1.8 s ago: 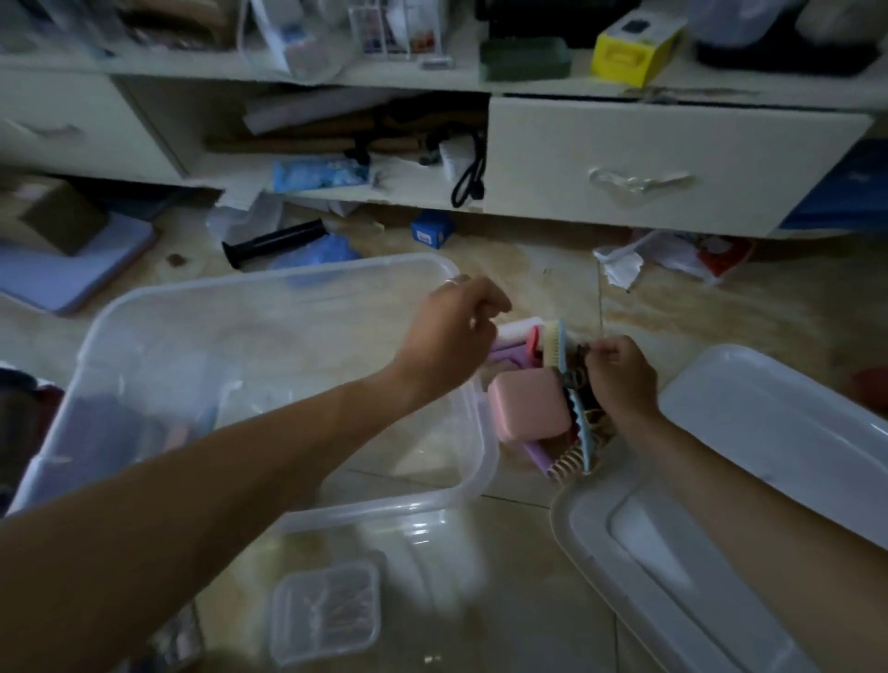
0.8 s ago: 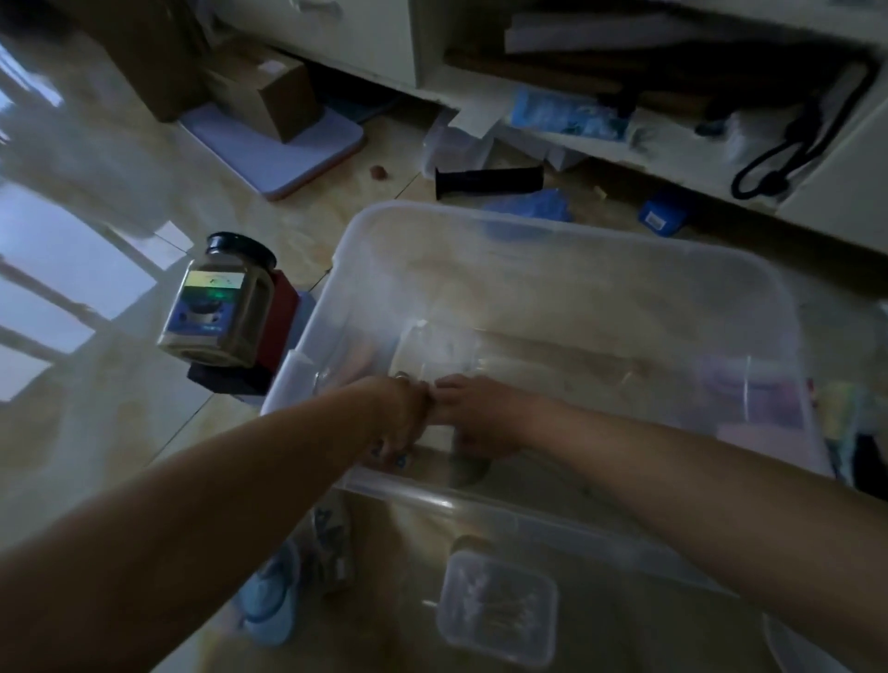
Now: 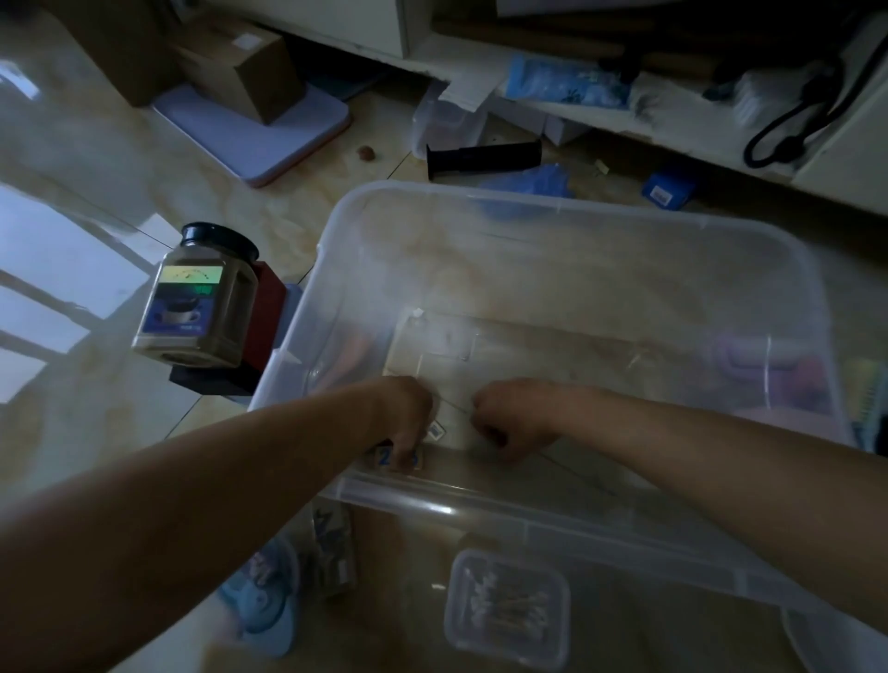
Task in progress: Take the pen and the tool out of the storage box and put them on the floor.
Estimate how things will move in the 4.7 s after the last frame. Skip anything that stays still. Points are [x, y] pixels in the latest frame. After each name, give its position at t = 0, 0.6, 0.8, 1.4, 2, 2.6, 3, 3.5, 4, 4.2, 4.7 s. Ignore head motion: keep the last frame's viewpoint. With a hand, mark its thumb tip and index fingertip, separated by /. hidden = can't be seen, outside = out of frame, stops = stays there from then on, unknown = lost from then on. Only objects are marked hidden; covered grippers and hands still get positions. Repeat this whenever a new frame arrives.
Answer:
flat translucent grey protractor-like tool: [488, 432] [458, 408] [521, 353] [575, 344] [587, 382] [620, 330] [466, 251] [317, 364] [178, 469] [212, 478] [190, 497]
small teal and white erasers: [391, 455] [394, 456] [394, 477] [375, 515] [379, 532] [452, 373] [444, 288] [113, 446] [114, 563] [122, 536] [148, 525]
left hand: [412, 457]/[402, 433] [416, 463]/[397, 445] [425, 484]/[414, 457] [397, 511]/[401, 492] [404, 533]/[406, 516] [468, 350]/[458, 353] [438, 245]/[450, 259] [171, 342]/[198, 372] [143, 523]/[156, 524] [133, 527]/[150, 507] [141, 504]/[159, 503]
right hand: [500, 453]/[497, 439] [469, 425]/[454, 403] [519, 374]/[514, 379] [564, 368]/[555, 372] [619, 399]/[561, 338] [621, 349]/[632, 295] [465, 235]/[456, 243] [152, 366]/[176, 365] [127, 504]/[186, 504] [202, 464]/[220, 466] [195, 469]/[203, 455]

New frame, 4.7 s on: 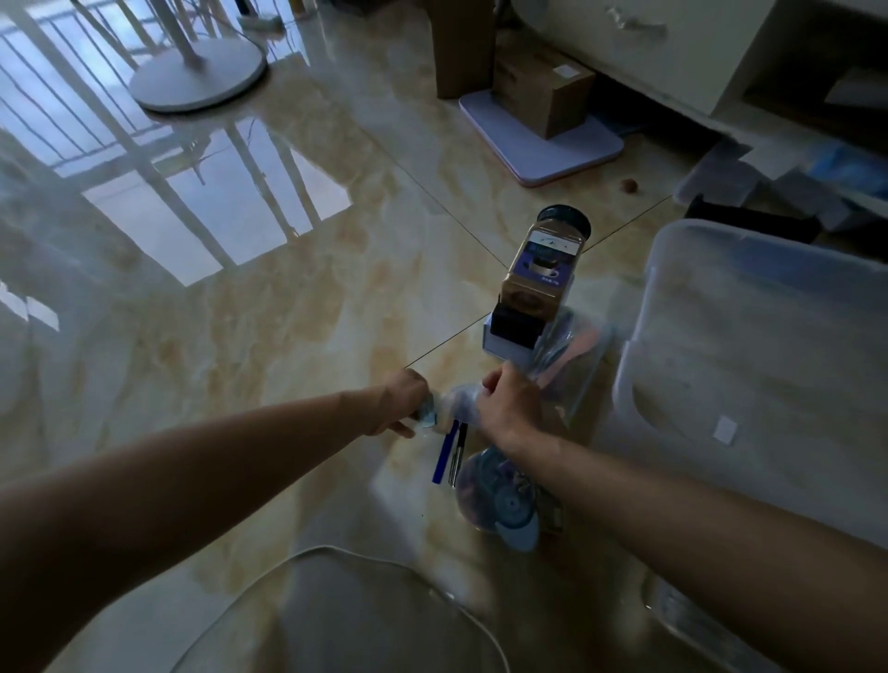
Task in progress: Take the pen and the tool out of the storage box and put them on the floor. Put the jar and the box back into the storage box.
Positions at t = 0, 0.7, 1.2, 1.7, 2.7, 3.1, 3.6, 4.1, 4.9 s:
glass jar with black lid: [544, 264] [544, 264] [560, 254] [727, 197] [678, 347] [668, 342] [675, 336] stops
red and black box: [519, 323] [519, 323] [519, 323] [519, 323] [519, 323] [519, 323] [525, 307] [568, 230] [763, 422]
left hand: [424, 397]/[430, 401] [454, 230]/[466, 233] [591, 269]/[536, 232] [761, 235]/[704, 172] [752, 486]/[808, 480] [759, 480]/[798, 481] [624, 214]/[608, 210] [597, 258]/[558, 221] [729, 413]/[765, 326]
right hand: [480, 387]/[485, 379] [573, 258]/[566, 278] [799, 319]/[781, 340] [837, 258]/[796, 269] [719, 330]/[712, 355] [703, 326]/[702, 353] [740, 244]/[730, 268] [652, 240]/[648, 264] [766, 386]/[753, 393]

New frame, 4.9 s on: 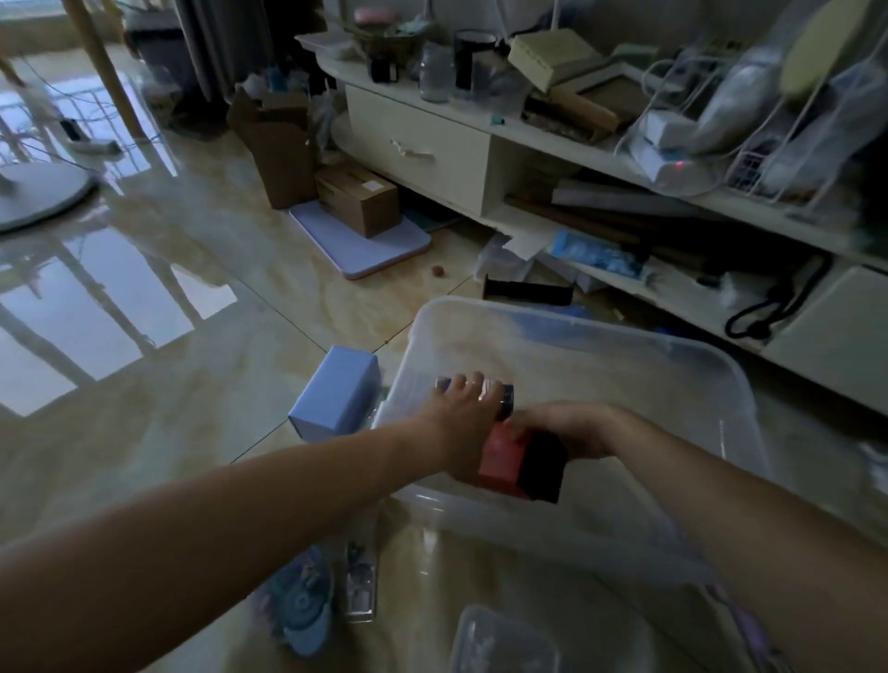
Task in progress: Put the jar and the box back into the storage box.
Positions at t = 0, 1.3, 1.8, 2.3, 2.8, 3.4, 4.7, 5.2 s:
red and black box: [516, 461] [483, 436] [452, 431] stops
light blue box: [336, 395] [336, 395] [355, 402] [342, 388] [427, 277] [505, 479] [455, 483] [455, 480]
left hand: [479, 460]/[495, 380] [455, 422]/[463, 396] [364, 372]/[348, 360] [358, 409]/[325, 357] [439, 319]/[401, 247] [486, 482]/[509, 440] [474, 445]/[487, 406] [355, 375]/[363, 372]
right hand: [502, 430]/[504, 437] [502, 427]/[511, 437] [497, 373]/[494, 384] [478, 379]/[472, 388] [509, 249]/[509, 262] [511, 480]/[522, 465] [494, 473]/[525, 477] [447, 483]/[470, 476]

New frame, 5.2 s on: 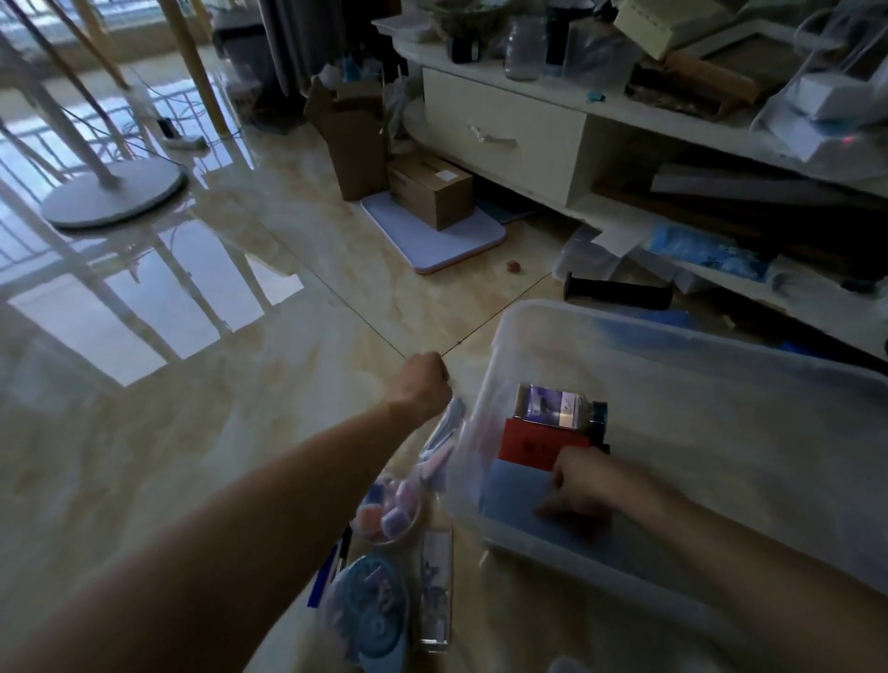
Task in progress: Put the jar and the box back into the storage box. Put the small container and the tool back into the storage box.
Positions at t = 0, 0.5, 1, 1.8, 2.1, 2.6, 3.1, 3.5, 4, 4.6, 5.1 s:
clear bag of pastel accessories: [441, 441] [449, 424] [480, 291] [566, 415] [557, 414] [543, 412] [531, 437] [530, 432] [529, 429] [535, 425] [535, 425]
round clear container of pastel sponges: [386, 509] [386, 509] [386, 509] [386, 509] [386, 509] [386, 509] [386, 509] [394, 512] [394, 481] [561, 363] [687, 441]
left hand: [434, 382]/[442, 379] [452, 426]/[445, 435] [495, 304]/[454, 295] [575, 416]/[537, 403] unknown
right hand: [534, 511]/[561, 505] [536, 515]/[562, 508] [573, 425]/[583, 451] [553, 414]/[562, 431] unknown

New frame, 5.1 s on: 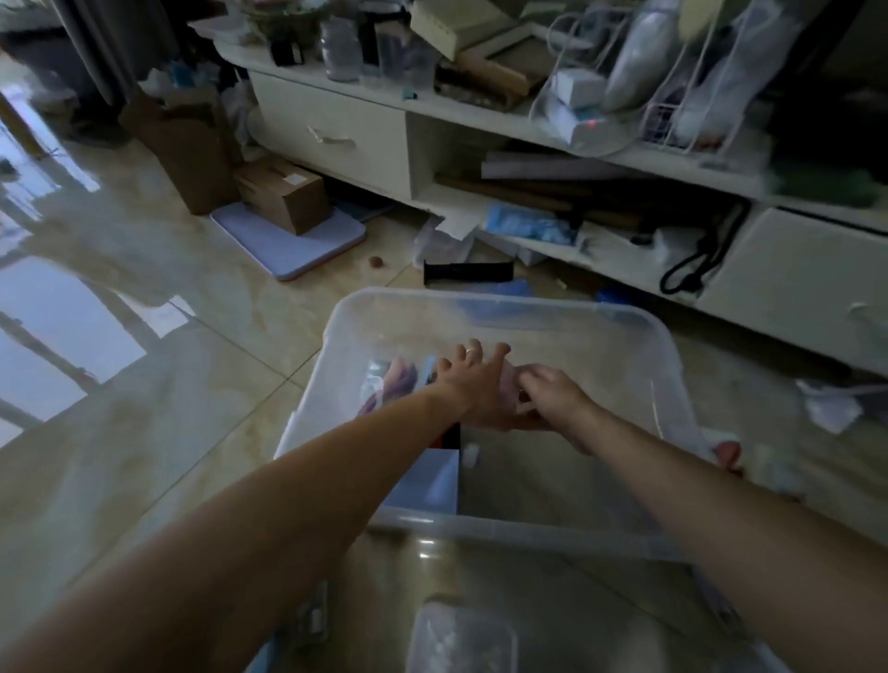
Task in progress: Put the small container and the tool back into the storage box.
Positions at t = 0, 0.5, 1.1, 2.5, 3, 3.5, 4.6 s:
round clear container of pastel sponges: [505, 389] [512, 414] [488, 465] stops
clear container with blue cap-shaped lid: [223, 636] [223, 636] [223, 636] [199, 581] [160, 411] [497, 430] [490, 467]
left hand: [518, 421]/[506, 348] [507, 409]/[518, 381] [459, 351]/[464, 324] [216, 564]/[231, 553] unknown
right hand: [519, 381]/[503, 388] [495, 417]/[499, 415] [456, 322]/[455, 339] [162, 657]/[209, 557] [94, 398]/[193, 338] [447, 420]/[492, 376] [481, 461]/[499, 466]

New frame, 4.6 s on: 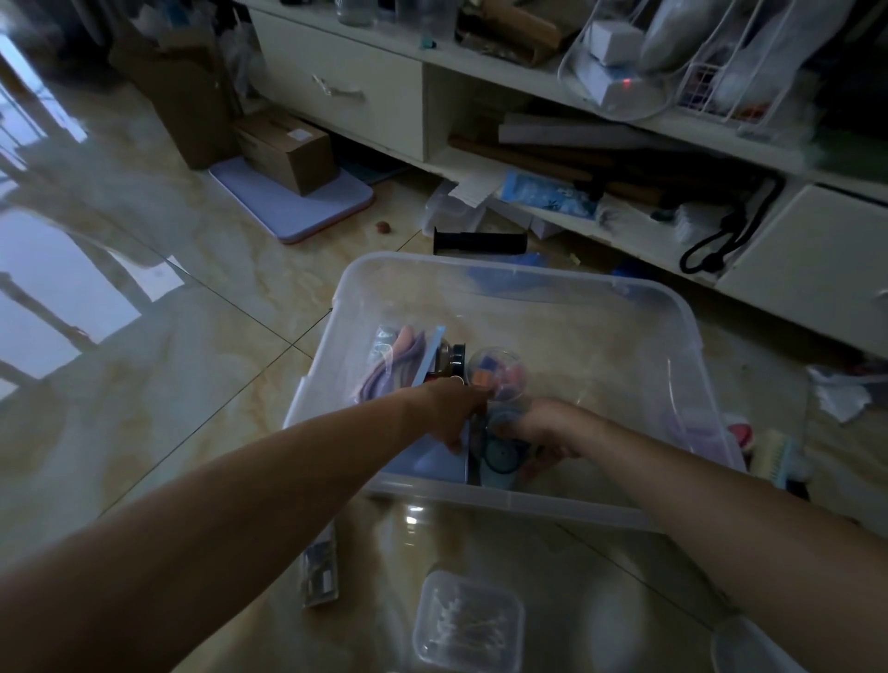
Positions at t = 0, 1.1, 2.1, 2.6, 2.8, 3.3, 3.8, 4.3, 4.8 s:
clear container with blue cap-shaped lid: [502, 441] [481, 357] [484, 369] stops
blue and black pens: [179, 558] [179, 558] [179, 558] [179, 558] [179, 558] [182, 538] [208, 523] [229, 530] [212, 302]
flat translucent grey protractor-like tool: [215, 516] [215, 516] [215, 516] [215, 516] [209, 514] [233, 496] [199, 457] [176, 428] [465, 325]
left hand: [460, 448]/[481, 409] [461, 448]/[468, 404] [357, 293]/[372, 292] [169, 505]/[161, 454] [232, 539]/[195, 489] [223, 535]/[203, 486] [221, 530]/[214, 494] [241, 532]/[229, 522] [204, 329]/[203, 320]
right hand: [493, 435]/[510, 441] [463, 370]/[493, 343] [402, 292]/[424, 280] [168, 465]/[166, 465] [219, 483]/[224, 481] [237, 492]/[259, 464] [189, 464]/[211, 430] [190, 397]/[203, 387] [470, 299]/[475, 325]

